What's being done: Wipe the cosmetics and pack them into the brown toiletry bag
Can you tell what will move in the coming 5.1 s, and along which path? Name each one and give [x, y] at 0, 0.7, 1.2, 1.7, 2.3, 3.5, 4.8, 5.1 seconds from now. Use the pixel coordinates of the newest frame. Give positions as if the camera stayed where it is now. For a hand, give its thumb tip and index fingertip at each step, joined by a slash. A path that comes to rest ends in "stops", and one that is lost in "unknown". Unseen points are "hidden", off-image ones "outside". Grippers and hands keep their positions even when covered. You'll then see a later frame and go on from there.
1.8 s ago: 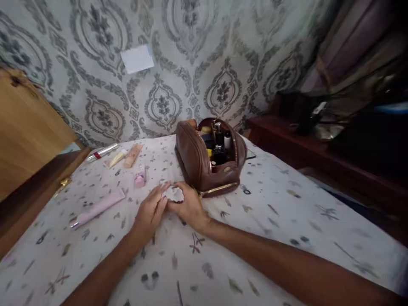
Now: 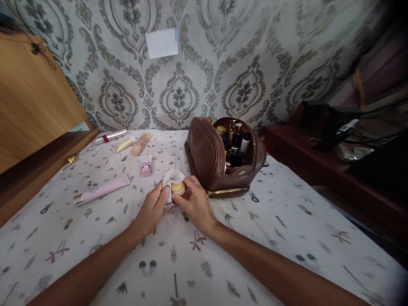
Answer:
white wipe: [170, 179] [166, 177] [166, 177] [168, 178] [161, 186] [162, 184] hidden [166, 188]
small jar with gold lid: [178, 188] [175, 186] [174, 186] [175, 187] [172, 185] [175, 188] [227, 119] [225, 128]
left hand: [172, 184]/[176, 185] [168, 183]/[174, 181] [167, 182]/[172, 187] [171, 186]/[174, 178] [162, 176]/[172, 182] [158, 186]/[155, 178] unknown
right hand: [171, 193]/[172, 180] [170, 195]/[171, 176] [172, 193]/[173, 181] [174, 193]/[176, 184] [170, 190]/[177, 184] [171, 194]/[175, 184] [227, 119]/[223, 118] [227, 131]/[224, 128]

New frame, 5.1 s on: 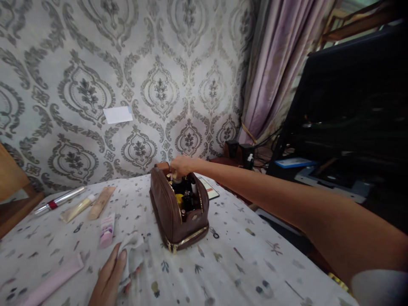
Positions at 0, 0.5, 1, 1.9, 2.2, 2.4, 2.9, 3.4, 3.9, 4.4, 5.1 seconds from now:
white wipe: [131, 253] [133, 254] [132, 255] [112, 247] [108, 255] [103, 252] [47, 242] hidden hidden hidden hidden
small gold applicator with thin stem: outside outside outside outside outside outside outside outside outside outside [41, 251]
left hand: [121, 255]/[117, 243] [127, 260]/[122, 241] [122, 247]/[121, 242] [114, 243]/[117, 237] [105, 238]/[105, 255] [100, 239]/[102, 247] [38, 234]/[33, 256] outside outside outside unknown
right hand: [178, 178]/[176, 175] [182, 179]/[176, 178] [158, 172]/[164, 175] [118, 258]/[121, 255] [112, 263]/[116, 262] [109, 264]/[117, 267] [107, 265]/[117, 270] [110, 264]/[117, 271] [109, 267]/[117, 274] [108, 271]/[115, 279] [110, 270]/[113, 269]

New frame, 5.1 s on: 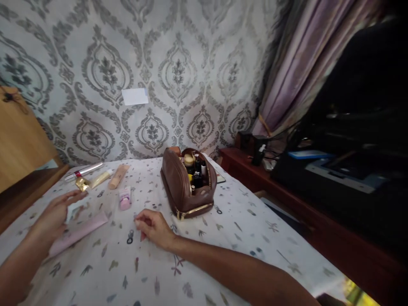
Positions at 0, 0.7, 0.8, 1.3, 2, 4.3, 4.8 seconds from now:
white wipe: hidden [130, 231] [130, 226] [129, 217] [122, 219] [121, 233] hidden
small gold applicator with thin stem: [75, 207] [135, 206] [139, 200] [135, 212] [129, 228] [133, 212] hidden
right hand: [134, 223]/[135, 223] [133, 222]/[139, 221] [137, 216]/[142, 218] [130, 230]/[137, 232] [136, 230]/[137, 235] [144, 208]/[145, 214] [158, 196]/[148, 208]

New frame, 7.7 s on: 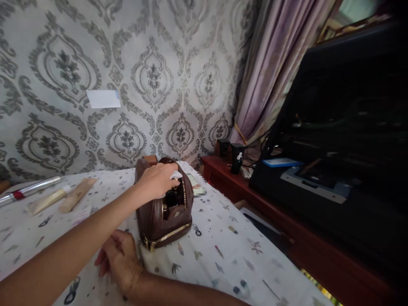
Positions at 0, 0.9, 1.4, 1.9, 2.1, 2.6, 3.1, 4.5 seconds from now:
white wipe: [176, 175] [170, 171] [168, 175] [100, 211] [90, 234] [99, 234] [98, 242] [70, 231]
left hand: [176, 181]/[178, 175] [172, 174]/[176, 170] [157, 178]/[176, 174] [110, 205]/[112, 211] [98, 219]/[102, 230] [90, 236]/[104, 224] [92, 234]/[100, 232] [74, 227]/[78, 227]
right hand: [99, 228]/[97, 249] [100, 232]/[97, 249] [98, 230]/[96, 249] [99, 229]/[101, 250] [98, 233]/[99, 249] [87, 241]/[92, 254] [88, 240]/[93, 250] [92, 237]/[94, 246]

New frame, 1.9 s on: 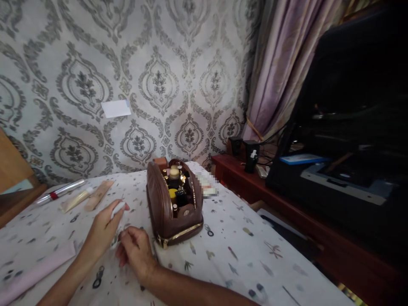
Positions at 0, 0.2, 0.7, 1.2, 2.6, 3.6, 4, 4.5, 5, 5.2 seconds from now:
white wipe: [118, 210] [111, 230] [118, 231] [118, 238] [95, 227] hidden hidden hidden hidden hidden
silver bottle with red band: [61, 191] [61, 191] [61, 191] [61, 191] [61, 191] [61, 191] [61, 191] [61, 191] [67, 186] [65, 187]
left hand: [126, 205]/[128, 210] [117, 217]/[120, 227] [111, 231]/[122, 222] [112, 230]/[119, 229] [98, 223]/[101, 223] [101, 196]/[91, 199] [96, 201]/[88, 200] [59, 196]/[53, 195] [57, 194]/[53, 195] [53, 196]/[50, 198]
right hand: [118, 225]/[120, 244] [117, 229]/[118, 244] [108, 235]/[113, 247] [109, 234]/[114, 244] [112, 232]/[114, 241] [122, 236]/[116, 244] [121, 230]/[114, 243] [117, 226]/[114, 244] stops

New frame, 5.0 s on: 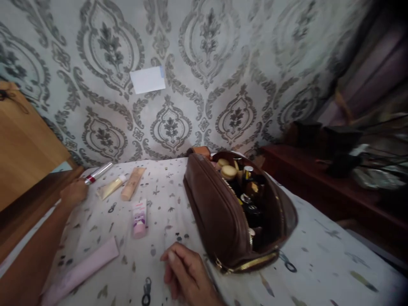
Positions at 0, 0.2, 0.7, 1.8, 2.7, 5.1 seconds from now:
white wipe: hidden hidden hidden [77, 286] [132, 278] outside
silver bottle with red band: [98, 173] [96, 174] [98, 179] [147, 253] [161, 273] [157, 267]
left hand: [90, 183]/[86, 183] [86, 185]/[84, 186] [86, 193]/[86, 192] [102, 280]/[122, 251] [129, 231]/[142, 233] [178, 292]/[171, 262]
right hand: [169, 251]/[159, 264] [167, 252]/[159, 266] [164, 252]/[159, 266] [175, 262]/[171, 256] outside outside/[166, 299]

